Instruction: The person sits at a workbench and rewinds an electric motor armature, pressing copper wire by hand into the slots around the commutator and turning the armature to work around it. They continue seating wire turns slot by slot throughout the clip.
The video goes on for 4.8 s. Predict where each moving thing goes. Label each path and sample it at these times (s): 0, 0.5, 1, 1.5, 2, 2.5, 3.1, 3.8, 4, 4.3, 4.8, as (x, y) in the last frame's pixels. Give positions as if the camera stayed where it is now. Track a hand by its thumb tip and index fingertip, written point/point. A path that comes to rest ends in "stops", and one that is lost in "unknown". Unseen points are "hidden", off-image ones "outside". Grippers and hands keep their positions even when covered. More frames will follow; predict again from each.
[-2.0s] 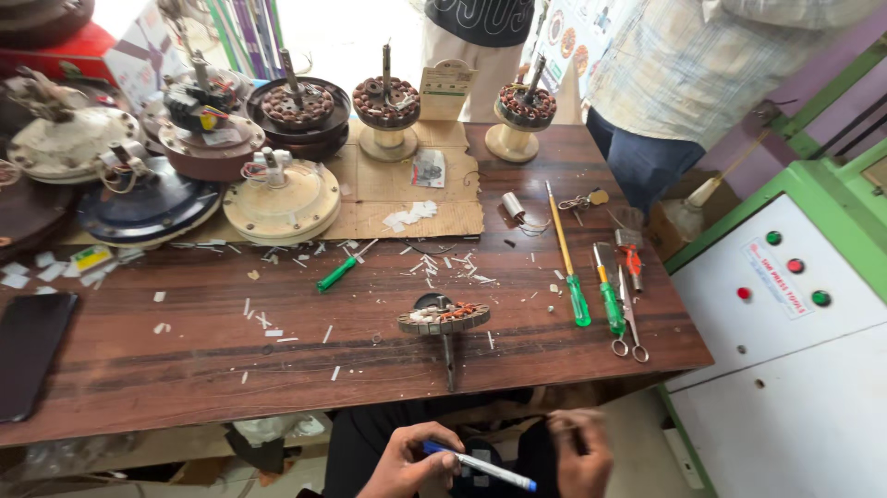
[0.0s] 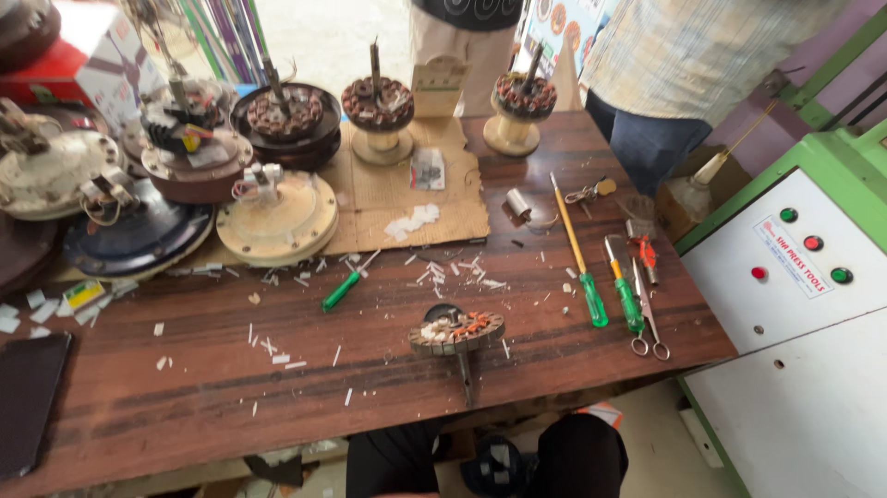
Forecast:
motor armature with copper windings: (457, 333) (457, 333) (457, 333) (465, 342) (467, 345) (470, 346) (471, 345) (458, 338) stops
grey marker pen with blue end: hidden outside (683, 494) (554, 370) (561, 366) (558, 371) (559, 370) (561, 412) (531, 402) (521, 393) (520, 390)
blue marker cap: hidden hidden hidden (429, 350) (435, 356) (437, 356) (438, 354) (397, 373) (422, 390) (432, 394) (440, 393)
right hand: (479, 488)/(464, 490) outside outside/(645, 482) (505, 368)/(499, 352) (496, 368)/(495, 357) (490, 369)/(490, 356) (493, 368)/(493, 355) (526, 410)/(514, 379) (486, 394)/(484, 380) stops

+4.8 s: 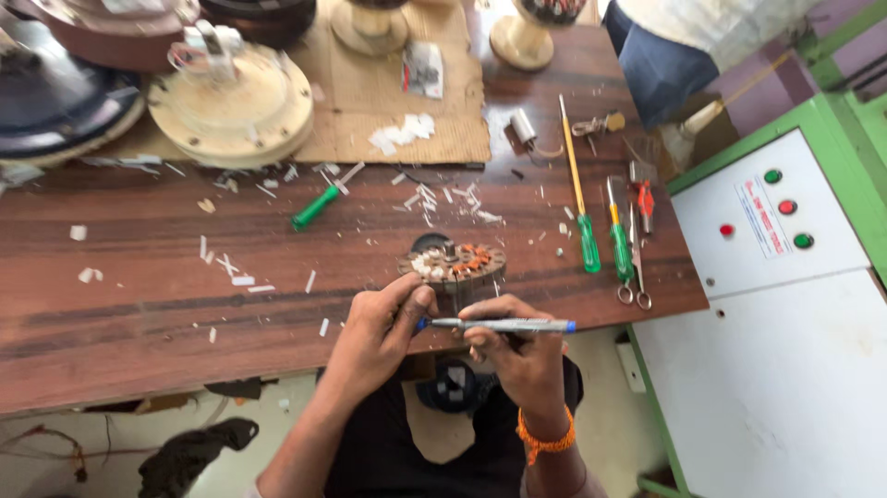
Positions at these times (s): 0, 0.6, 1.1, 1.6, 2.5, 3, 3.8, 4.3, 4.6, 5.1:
grey marker pen with blue end: (503, 325) (492, 368) (328, 220) (334, 237) stops
blue marker cap: (421, 324) (431, 367) (278, 252) (282, 241) (285, 232) stops
left hand: (427, 292)/(425, 304) (438, 326)/(436, 344) (287, 250)/(288, 227) (293, 230)/(291, 204) (257, 224)/(257, 215) (197, 234)/(209, 219) (184, 213)/(201, 198) (169, 208)/(184, 189) (152, 229)/(166, 216) (202, 250)/(215, 244)
right hand: (462, 329)/(463, 316) (446, 363)/(449, 348) (729, 277)/(730, 230) (545, 328)/(531, 319) (540, 319)/(519, 324) (520, 321)/(505, 331) (584, 309)/(570, 319) (584, 304)/(572, 314) (553, 315)/(545, 326) (517, 321)/(502, 332)

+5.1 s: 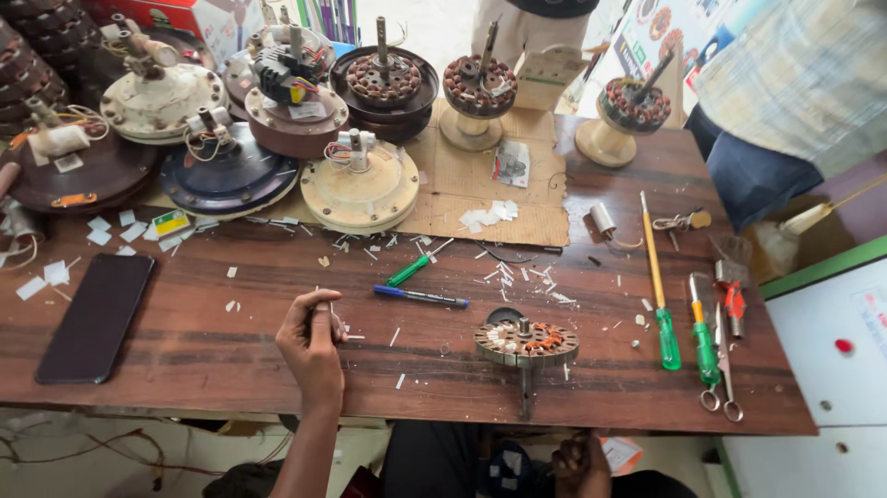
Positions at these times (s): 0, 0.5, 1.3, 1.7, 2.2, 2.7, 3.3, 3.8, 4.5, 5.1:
left hand: (326, 301)/(337, 298) (308, 288)/(322, 280) (444, 385)/(426, 354) (519, 404)/(528, 356) (495, 373)/(512, 350) (510, 376)/(520, 341) (519, 373)/(524, 342) (515, 368)/(524, 339) (517, 327)/(524, 306) (509, 332)/(522, 323)
right hand: (595, 412)/(579, 421) (594, 421)/(574, 425) (607, 463)/(590, 470) (627, 458)/(605, 458) (523, 402)/(531, 399) (509, 391)/(517, 389) (552, 379)/(555, 375) (537, 320)/(539, 314) (529, 305)/(545, 294) (512, 387)/(516, 381)

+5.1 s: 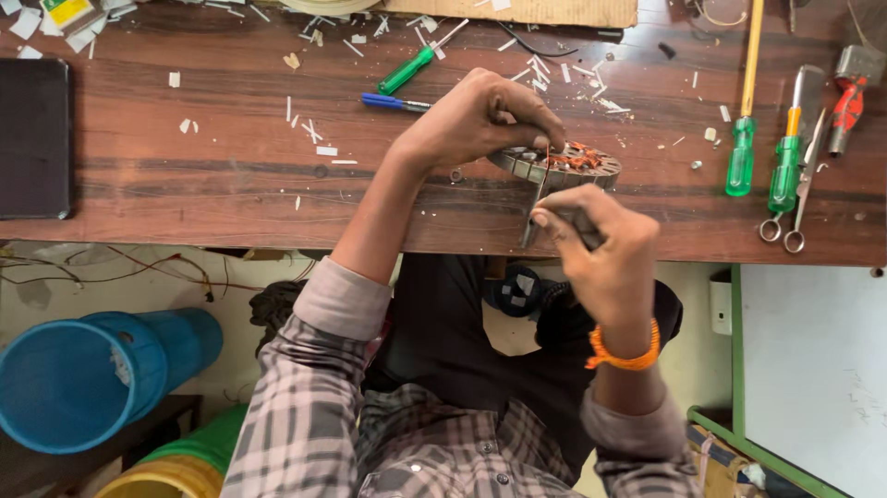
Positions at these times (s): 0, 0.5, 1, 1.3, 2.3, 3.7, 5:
left hand: (544, 145)/(564, 133) (555, 176)/(573, 140) (547, 187)/(556, 154) (551, 190)/(558, 155) (549, 155)/(569, 141) (586, 200)/(567, 153) (566, 204)/(577, 138)
right hand: (542, 212)/(548, 206) (552, 241)/(556, 240) (614, 203)/(608, 199) (611, 125)/(609, 124) (556, 210)/(564, 203) (591, 107)/(593, 99) (589, 193)/(597, 192)

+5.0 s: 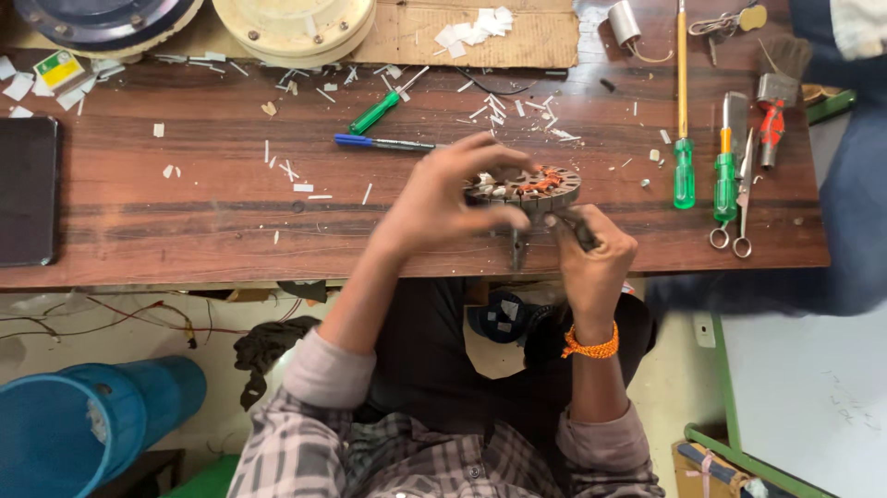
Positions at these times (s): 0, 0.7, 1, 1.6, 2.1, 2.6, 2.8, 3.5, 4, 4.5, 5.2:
left hand: (527, 227)/(530, 167) (528, 210)/(528, 180) (529, 213)/(528, 181) (542, 172)/(540, 166) (517, 189)/(530, 176) (530, 231)/(525, 167) (532, 212)/(534, 174) (543, 215)/(528, 177) (531, 182)/(541, 167) (513, 186)/(526, 178) (527, 214)/(523, 181)
right hand: (553, 217)/(560, 215) (560, 185)/(562, 179) (571, 179)/(574, 175) (538, 135)/(548, 122) (530, 230)/(535, 223) (552, 213)/(558, 207) (566, 214)/(568, 211) (549, 144)/(553, 139) (538, 184)/(548, 174) (535, 228)/(537, 225) (576, 215)/(579, 211)

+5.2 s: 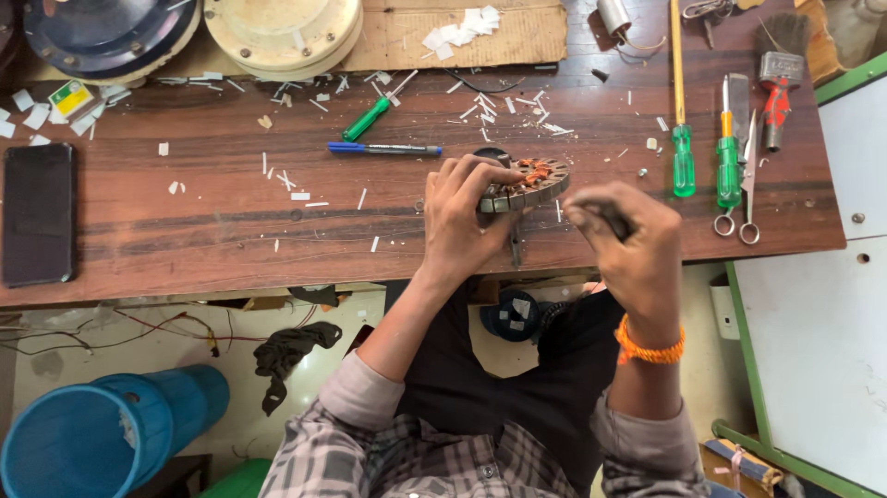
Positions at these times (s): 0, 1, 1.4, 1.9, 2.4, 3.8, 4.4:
motor armature with copper windings: (518, 187) (521, 187) (518, 186) (520, 184) (529, 188) (462, 178) (481, 178)
left hand: (523, 210)/(516, 177) (509, 183)/(518, 168) (504, 182)/(516, 173) (528, 219)/(521, 163) (540, 211)/(525, 174) (451, 202)/(447, 174) (459, 199)/(475, 170)
right hand: (571, 209)/(574, 204) (519, 212)/(533, 200) (528, 233)/(526, 229) (559, 215)/(561, 205) (562, 234)/(562, 225) (497, 257)/(499, 247) (524, 229)/(529, 213)

